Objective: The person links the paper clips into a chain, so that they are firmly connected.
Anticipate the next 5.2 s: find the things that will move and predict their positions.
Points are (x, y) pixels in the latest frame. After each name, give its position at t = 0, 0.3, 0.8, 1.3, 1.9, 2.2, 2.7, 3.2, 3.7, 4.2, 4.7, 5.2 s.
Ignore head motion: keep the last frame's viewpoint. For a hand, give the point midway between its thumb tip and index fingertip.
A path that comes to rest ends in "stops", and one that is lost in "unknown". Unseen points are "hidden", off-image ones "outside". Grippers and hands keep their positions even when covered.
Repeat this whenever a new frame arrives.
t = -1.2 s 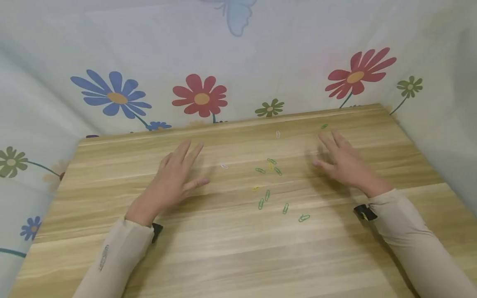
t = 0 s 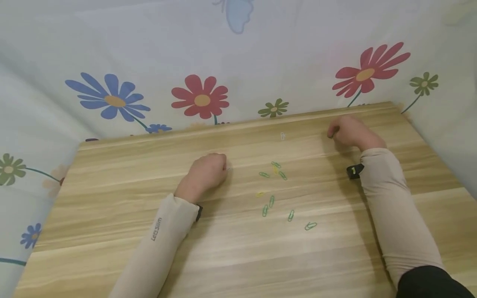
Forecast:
white paper clip: (227, 172) (228, 172) (230, 173) (235, 168) (243, 160) (246, 160) (259, 166) (261, 165) (247, 158) (247, 157) (246, 157) (236, 145)
green paper clip: hidden hidden hidden hidden hidden (266, 159) (266, 161) (270, 160) (261, 162) (254, 169) (249, 164) (243, 158)
left hand: (218, 171) (216, 177) (217, 181) (218, 182) (237, 166) (242, 165) (251, 171) (250, 174) (235, 161) (240, 158) (242, 160) (234, 153)
right hand: (325, 135) (325, 137) (324, 142) (323, 145) (288, 138) (264, 151) (265, 156) (271, 153) (261, 160) (250, 168) (247, 172) (252, 159)

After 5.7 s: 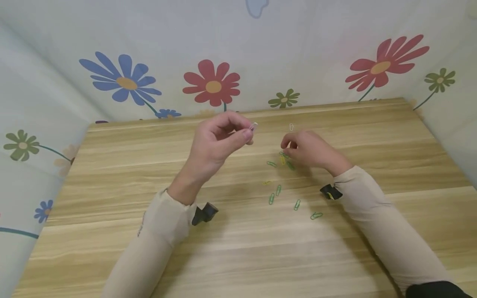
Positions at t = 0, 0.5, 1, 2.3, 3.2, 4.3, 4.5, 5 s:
white paper clip: (254, 125) (263, 133) (265, 137) (271, 141) (269, 144) hidden hidden hidden
green paper clip: (284, 155) hidden hidden (277, 142) (280, 141) (265, 132) (262, 128) (259, 124)
green paper clip: (290, 166) (290, 166) (290, 166) (290, 166) (290, 166) (290, 166) (290, 166) (285, 155)
left hand: (247, 134) (254, 139) (256, 141) (262, 144) (260, 147) (255, 146) (252, 143) (249, 140)
right hand: (278, 150) (281, 152) (293, 157) (276, 144) (282, 140) (278, 148) (285, 163) (286, 166)

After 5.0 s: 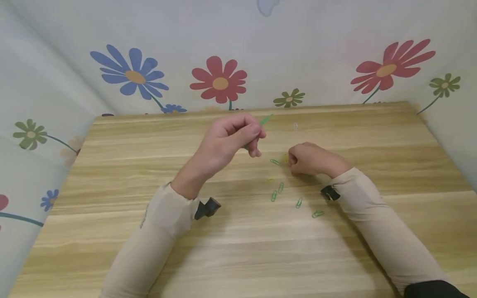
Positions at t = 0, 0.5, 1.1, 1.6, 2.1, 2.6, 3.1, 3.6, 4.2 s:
green paper clip: (266, 119) (271, 135) (271, 143) (274, 146) (270, 144) (274, 145) stops
green paper clip: (289, 152) (283, 137) (280, 142) (279, 144) (278, 145) (278, 149) (283, 144) (282, 146) (280, 148)
left hand: (255, 135) (256, 146) (257, 150) (259, 152) (255, 152) (260, 152) (259, 151) (260, 154) (263, 154)
right hand: (289, 164) (281, 139) (279, 145) (276, 145) (276, 146) (274, 145) (281, 139) (280, 143) (273, 144)

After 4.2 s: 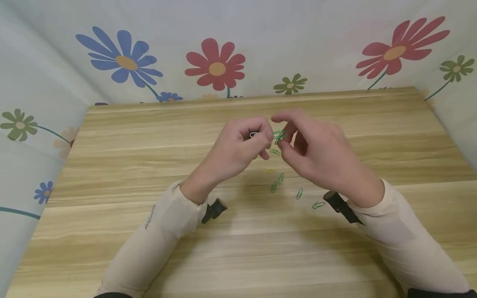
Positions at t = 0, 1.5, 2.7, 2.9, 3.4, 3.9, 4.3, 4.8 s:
white paper clip: (254, 135) (249, 144) hidden hidden hidden hidden hidden (253, 162)
green paper clip: (280, 137) (270, 118) (267, 122) (268, 123) (269, 130) (266, 124) (276, 138) hidden
yellow paper clip: (288, 149) (288, 149) (283, 124) (282, 120) (276, 126) (281, 125) (286, 129) (282, 131)
left hand: (262, 144) (254, 134) (250, 132) (251, 133) (254, 137) (247, 132) (272, 147) (268, 147)
right hand: (273, 133) (276, 135) (284, 132) (281, 125) (275, 131) (282, 130) (288, 130) (288, 128)

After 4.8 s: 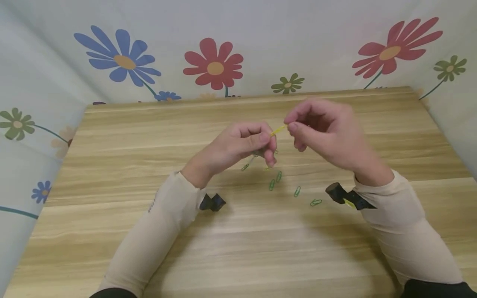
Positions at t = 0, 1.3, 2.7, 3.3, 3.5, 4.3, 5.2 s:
green paper clip: (245, 167) hidden hidden hidden hidden (248, 154) (219, 150)
yellow paper clip: (279, 130) (263, 108) (260, 113) (258, 111) (257, 110) (257, 123) hidden
white paper clip: hidden (289, 115) hidden (283, 143) stops
green paper clip: (273, 151) (273, 151) hidden (261, 116) (260, 115) (263, 115) (247, 100)
left hand: (266, 145) (256, 121) (250, 124) (248, 121) (246, 119) (253, 125) (242, 116)
right hand: (285, 126) (287, 116) (268, 148) (257, 115) (256, 102) (258, 108) (271, 159)

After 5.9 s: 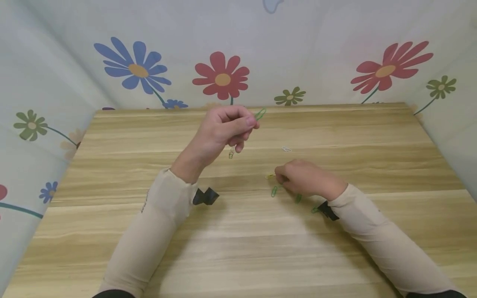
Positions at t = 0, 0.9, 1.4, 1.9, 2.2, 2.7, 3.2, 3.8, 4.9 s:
green paper clip: (231, 154) (237, 158) (241, 163) (244, 168) (268, 173) (259, 169) (228, 159) (234, 166) (250, 177)
green paper clip: (260, 115) (271, 128) (281, 143) (282, 143) (281, 151) hidden hidden hidden hidden
green paper clip: (282, 172) (284, 147) (287, 142) (295, 137) (293, 143) (285, 139) (262, 110) (267, 116) (288, 141)
green paper clip: (274, 191) (274, 191) (274, 191) (274, 191) (274, 191) (274, 191) (274, 191) hidden (296, 137)
left hand: (250, 128) (260, 136) (270, 149) (270, 149) (278, 150) (273, 150) (251, 126) (254, 129) (274, 146)
right hand: (278, 182) (279, 145) (286, 145) (295, 138) (292, 144) (285, 146) (273, 189) (272, 187) (287, 142)

